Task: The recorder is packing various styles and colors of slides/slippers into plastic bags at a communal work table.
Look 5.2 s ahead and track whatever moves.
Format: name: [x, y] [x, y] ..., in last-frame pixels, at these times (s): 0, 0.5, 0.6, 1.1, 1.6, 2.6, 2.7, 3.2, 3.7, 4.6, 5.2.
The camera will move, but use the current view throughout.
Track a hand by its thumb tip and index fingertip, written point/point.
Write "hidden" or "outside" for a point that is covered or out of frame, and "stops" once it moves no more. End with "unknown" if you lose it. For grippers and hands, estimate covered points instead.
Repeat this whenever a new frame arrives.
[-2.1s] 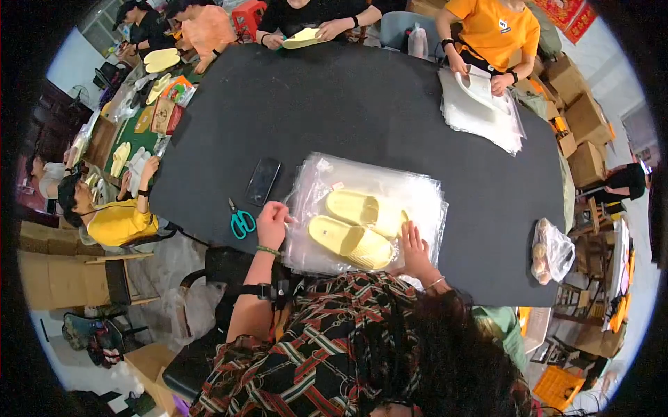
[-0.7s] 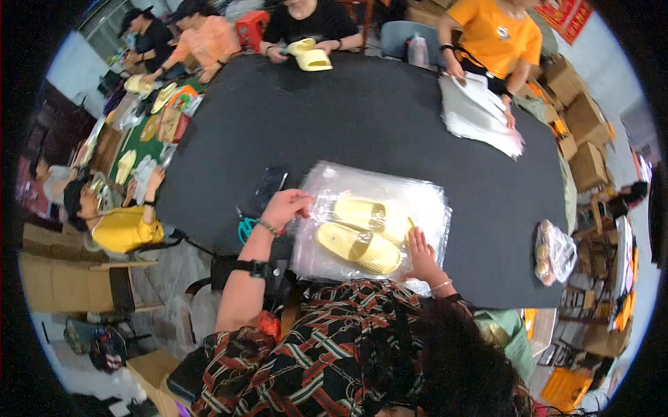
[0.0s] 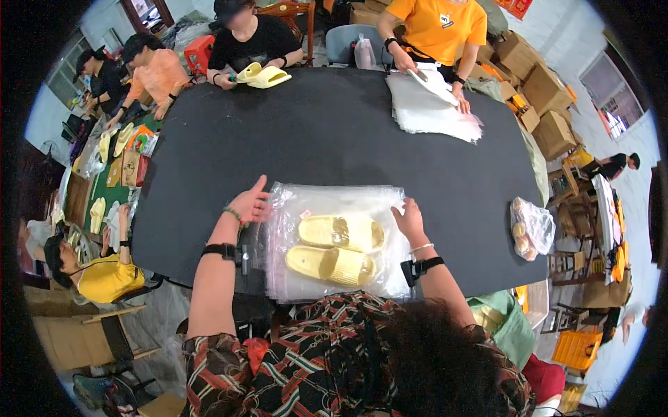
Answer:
pair of yellow slides: [336, 248] [336, 248] [336, 248] [336, 248] [336, 248] [336, 248] [336, 248] [340, 247] [280, 235] [331, 244] [290, 248]
left hand: [262, 179]/[271, 199] [251, 188]/[262, 194] [239, 199]/[251, 206] [271, 225]/[286, 228] [280, 252]/[288, 248] [307, 231]/[322, 227] [319, 240]/[334, 232] [348, 255]/[349, 239] [278, 238]/[280, 231] [338, 251]/[334, 248] [298, 249]/[294, 245]
right hand: [393, 211]/[405, 199] [402, 208]/[409, 196] [391, 209]/[399, 198] [380, 226]/[387, 213] [385, 244]/[391, 208] [382, 269]/[385, 220] [382, 271]/[385, 220] [383, 273]/[383, 221] [381, 272]/[383, 222] [381, 278]/[386, 226] [384, 272]/[383, 227]

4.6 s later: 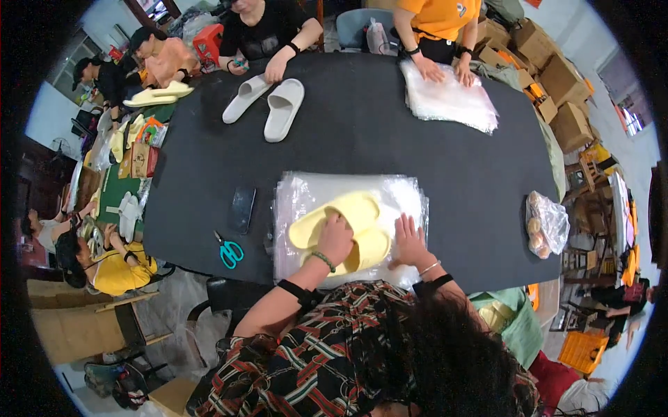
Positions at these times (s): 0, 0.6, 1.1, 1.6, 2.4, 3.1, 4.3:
pair of yellow slides: [342, 232] [298, 236] [323, 235] [180, 199] [166, 191] stops
left hand: [348, 241]/[345, 237] [308, 237]/[304, 234] [327, 235]/[323, 232] [182, 194]/[177, 193] [313, 273]/[308, 235] [335, 268]/[342, 232] [347, 271]/[351, 246]
right hand: [391, 269]/[400, 216] [395, 264]/[396, 217] [386, 239]/[390, 196] [378, 264]/[380, 225] [363, 277]/[376, 235] [368, 264]/[379, 231] [386, 277]/[395, 248]

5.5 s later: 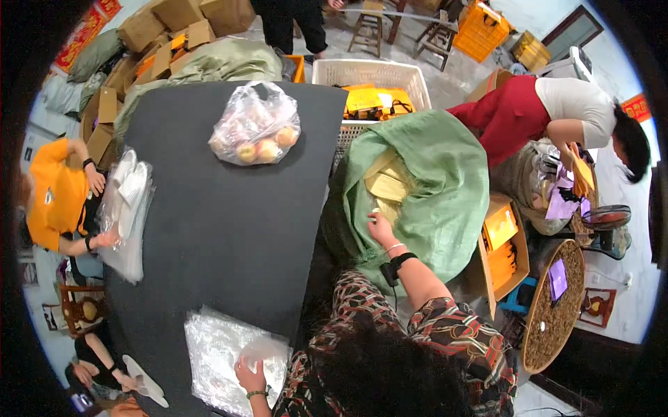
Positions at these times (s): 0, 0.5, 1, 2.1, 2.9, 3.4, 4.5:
pair of yellow slides: hidden hidden [407, 159] [344, 210] [237, 389] [237, 385] [239, 382]
clear plastic bag: hidden hidden [408, 164] [342, 185] [245, 386] [247, 380] [239, 371]
left hand: [261, 363]/[242, 356] [256, 369]/[245, 360] [259, 358]/[255, 351] [258, 354]/[239, 346] outside [244, 412]/[252, 409] [229, 404]/[234, 400]
right hand: [367, 221]/[368, 214] [374, 196]/[373, 199] [389, 168]/[390, 164] [414, 233]/[401, 202] [279, 351]/[265, 353] [247, 338]/[239, 325] [200, 330]/[202, 324]

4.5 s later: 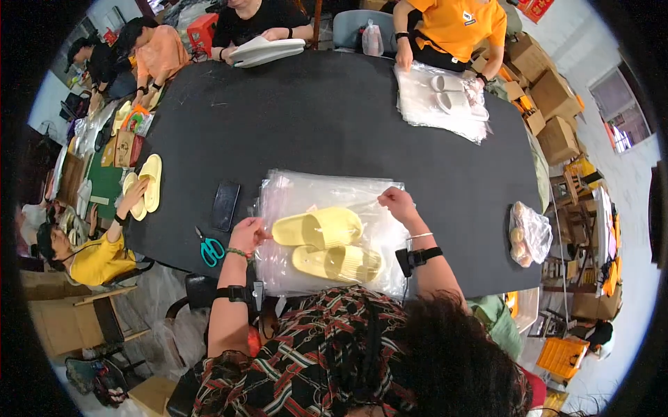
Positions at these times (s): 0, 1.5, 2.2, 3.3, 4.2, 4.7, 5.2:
pair of yellow slides: [327, 245] [336, 229] [336, 229] [336, 229] [334, 231] [336, 230] [246, 232]
clear plastic bag: [329, 240] [324, 228] [360, 212] [334, 227] [328, 228] [329, 224] [326, 230]
left hand: [260, 218]/[263, 223] [391, 267]/[393, 259] [389, 284]/[400, 286] [260, 232]/[268, 229] [319, 241]/[323, 225] [340, 239]/[334, 221] [248, 234]/[237, 225]
right hand: [378, 197]/[383, 199] [395, 193]/[396, 192] [426, 199]/[427, 200] [379, 250]/[387, 218] [377, 267]/[371, 220] stops

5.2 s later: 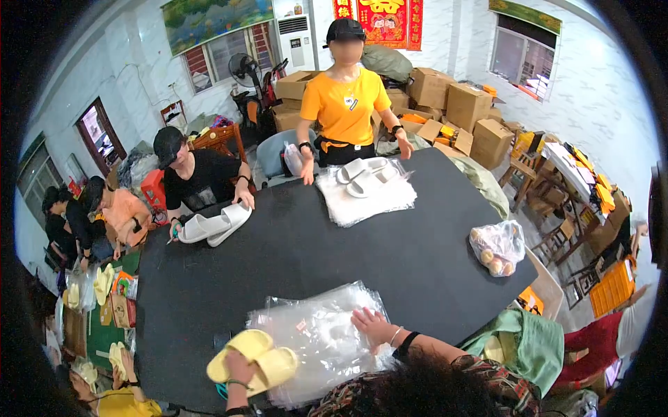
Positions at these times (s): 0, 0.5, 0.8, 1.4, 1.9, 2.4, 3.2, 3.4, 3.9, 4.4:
pair of yellow slides: [254, 362] [264, 338] [325, 346] [287, 353] [237, 371] [157, 346] stops
left hand: [255, 362]/[244, 357] [259, 351]/[254, 341] [332, 348]/[327, 343] [287, 358]/[280, 352] [233, 361]/[223, 357] [191, 351]/[172, 342] [322, 380]/[310, 352] [323, 380]/[310, 352] [321, 381]/[312, 352] [288, 346]/[267, 330]
right hand: [375, 351]/[353, 317] [376, 352]/[352, 316] [371, 348]/[353, 316] [378, 352]/[359, 313] [375, 345]/[357, 315] [363, 348]/[352, 325] [365, 365]/[355, 336] [362, 360]/[358, 334] [369, 348]/[379, 321] [384, 346]/[395, 337]

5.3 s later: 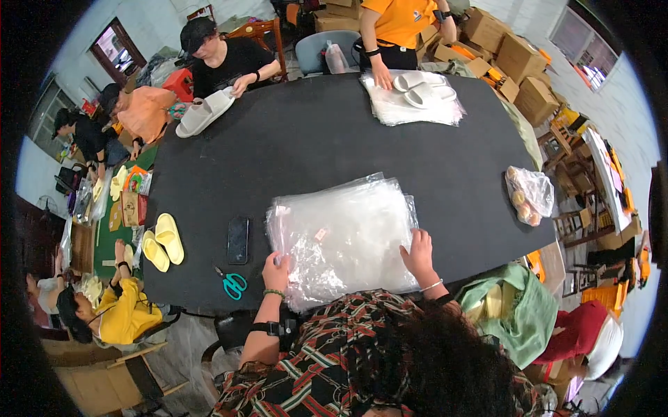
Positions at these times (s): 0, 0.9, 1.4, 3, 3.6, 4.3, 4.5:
clear plastic bag: [342, 240] [349, 222] stops
bagged pair of yellow slides: hidden hidden hidden [493, 315] [486, 312] [496, 303] [507, 307]
left hand: [288, 258]/[276, 251] [343, 286]/[346, 263] [339, 284]/[340, 258] [325, 273]/[324, 244] [321, 271]/[311, 246] [310, 269]/[303, 251] [307, 278]/[311, 257]
right hand: [403, 248]/[411, 231] [372, 282]/[365, 243] [372, 274]/[374, 257] [489, 291]/[490, 284] [484, 301]/[487, 294] [498, 308]/[507, 297] [514, 317]/[520, 305]

